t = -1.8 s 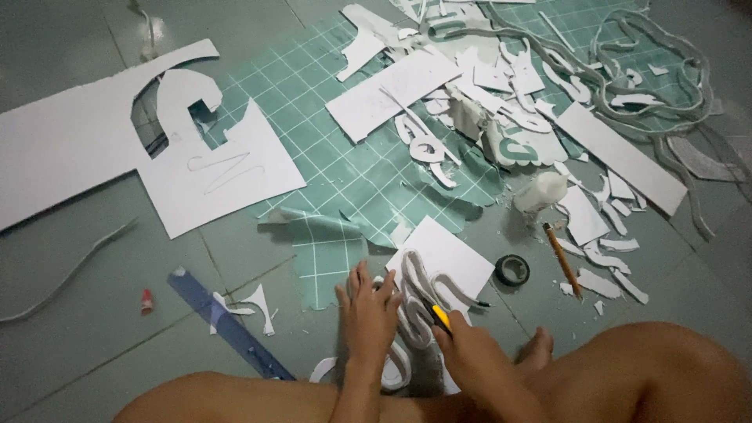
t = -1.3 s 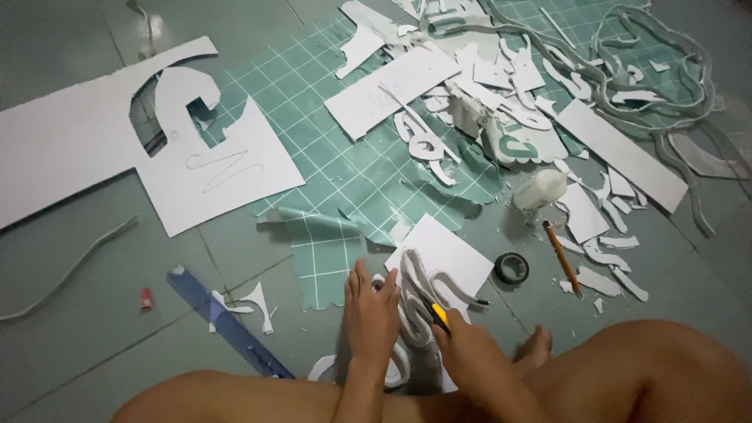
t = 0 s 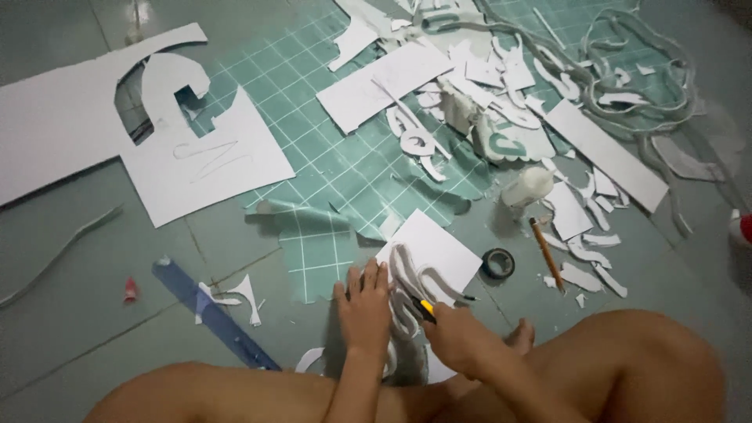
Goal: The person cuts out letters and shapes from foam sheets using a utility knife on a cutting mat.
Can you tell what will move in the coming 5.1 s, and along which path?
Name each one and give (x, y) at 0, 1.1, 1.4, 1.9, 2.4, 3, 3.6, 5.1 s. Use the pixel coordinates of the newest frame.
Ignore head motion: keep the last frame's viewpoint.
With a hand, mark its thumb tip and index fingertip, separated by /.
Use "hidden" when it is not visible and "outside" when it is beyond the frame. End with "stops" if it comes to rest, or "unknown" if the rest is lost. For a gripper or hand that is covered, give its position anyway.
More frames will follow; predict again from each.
right hand: (430, 326)/(436, 332) (434, 323)/(443, 327) (429, 324)/(437, 331) (436, 329)/(446, 333) (440, 331)/(448, 328) (420, 319)/(432, 321) (420, 317)/(432, 320) (417, 313)/(430, 320)

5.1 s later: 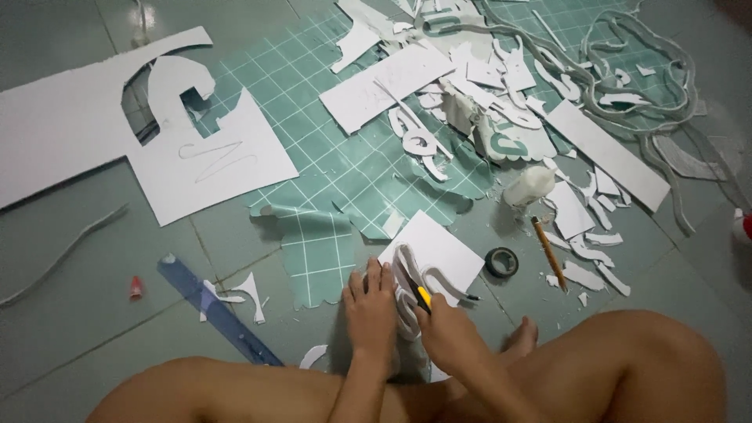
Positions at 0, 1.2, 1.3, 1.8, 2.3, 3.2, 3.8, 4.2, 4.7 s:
yellow and black utility knife: (423, 297) (418, 298) (419, 298) (428, 306) (445, 313) (425, 297) (426, 307) (444, 304) (424, 298)
right hand: (419, 313)/(432, 320) (418, 315)/(426, 328) (420, 315)/(428, 322) (429, 324)/(438, 329) (446, 330)/(455, 333) (422, 313)/(429, 317) (428, 325)/(438, 346) (442, 320)/(455, 326) (420, 312)/(430, 317)

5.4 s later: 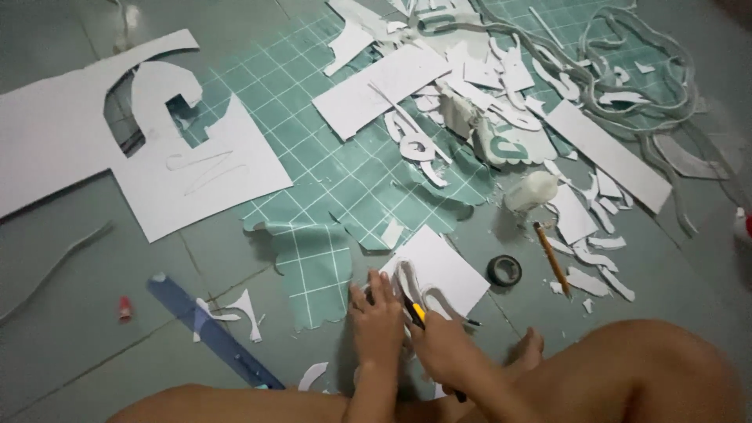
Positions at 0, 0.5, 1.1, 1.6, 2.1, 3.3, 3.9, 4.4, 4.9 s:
yellow and black utility knife: (418, 314) (426, 315) (420, 316) (418, 319) (421, 317) (413, 319) (431, 333) (418, 316) (407, 315)
white foam sheet with raised cursive letters: (423, 296) (418, 297) (409, 299) stops
left hand: (381, 303)/(379, 274) (375, 293)/(367, 290) (355, 314)/(351, 318) (370, 278)/(358, 266) (375, 275)/(353, 246) (379, 274)/(367, 273) stops
right hand: (414, 329)/(425, 347) (421, 329)/(426, 342) (415, 331)/(425, 338) (415, 333)/(424, 345) (418, 333)/(429, 342) (413, 338)/(422, 336) (430, 350)/(441, 352) (417, 334)/(426, 336) (406, 334)/(412, 342)

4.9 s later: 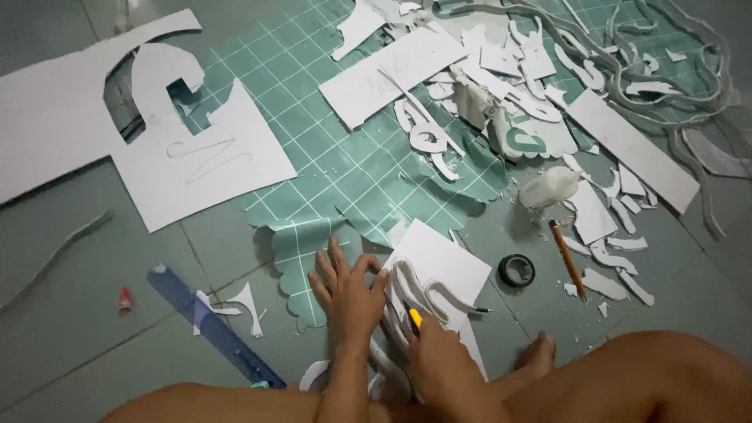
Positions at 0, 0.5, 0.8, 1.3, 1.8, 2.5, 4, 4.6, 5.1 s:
yellow and black utility knife: (416, 318) (423, 330) (428, 342) (444, 332) (458, 309) (474, 324) (452, 333) (445, 336) (414, 341)
white foam sheet with raised cursive letters: (421, 296) (422, 300) (424, 301) (424, 302) (418, 303) (407, 300) (408, 302) (403, 305) (402, 304)
left hand: (384, 274)/(377, 273) (384, 275)/(373, 274) (385, 272)/(374, 271) (387, 273)/(377, 274) (381, 272)/(374, 272) (370, 297)/(365, 281) (382, 279)/(378, 251) (377, 306)/(365, 288) (383, 312)/(365, 306)
right hand: (415, 338)/(421, 346) (422, 350)/(432, 348) (425, 365)/(438, 365) (438, 348)/(449, 353) (450, 316)/(449, 334) (452, 327)/(451, 326) (436, 336)/(436, 343) (437, 363)/(447, 333) (416, 362)/(418, 356)

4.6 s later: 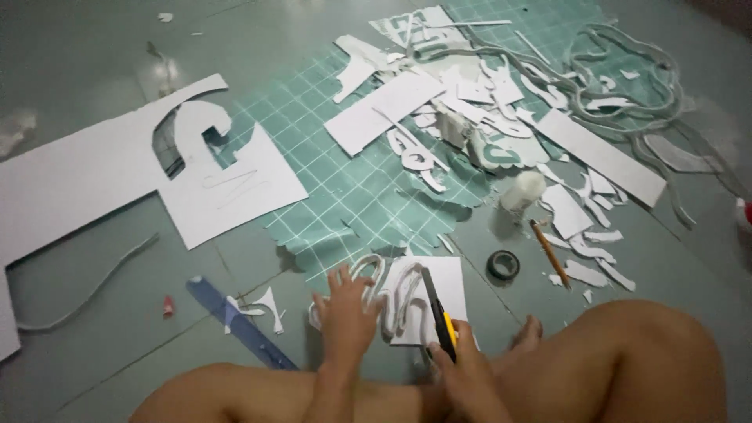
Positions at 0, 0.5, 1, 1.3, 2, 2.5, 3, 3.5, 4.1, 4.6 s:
yellow and black utility knife: (444, 327) (416, 330) (418, 327) (419, 322) (415, 318) (416, 330) (427, 330) (423, 323) (420, 324) (413, 320)
left hand: (383, 302)/(372, 287) (389, 308)/(373, 303) (392, 312)/(375, 302) (395, 334)/(393, 287) (399, 329)/(387, 290) (400, 333)/(389, 293) (387, 328)/(387, 294) (391, 330)/(389, 292) stops
right hand: (438, 350)/(447, 326) (418, 347)/(421, 344) (421, 346)/(425, 344) (423, 343)/(428, 339) (422, 341)/(425, 336) (419, 350)/(424, 343) (427, 350)/(435, 343) (425, 342)/(431, 333) (422, 342)/(429, 337) (421, 349)/(420, 339)

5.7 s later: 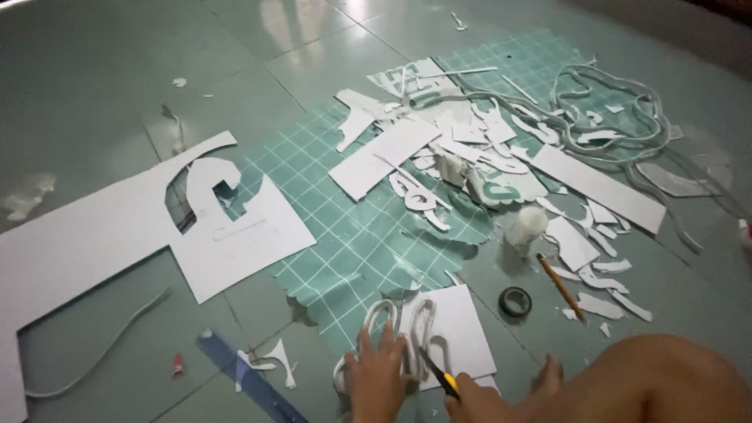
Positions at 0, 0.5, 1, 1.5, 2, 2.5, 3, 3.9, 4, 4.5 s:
yellow and black utility knife: (449, 382) (442, 375) (441, 369) (438, 362) (438, 377) (445, 369) (442, 370) (444, 392) stops
right hand: (452, 403)/(459, 398) (444, 394)/(451, 390) (443, 386)/(450, 385) (449, 397)/(451, 378) (443, 398)/(447, 398) (447, 388)/(455, 387) (445, 386)/(454, 386) (450, 411)/(456, 421) (449, 411)/(456, 419) (441, 416)/outside

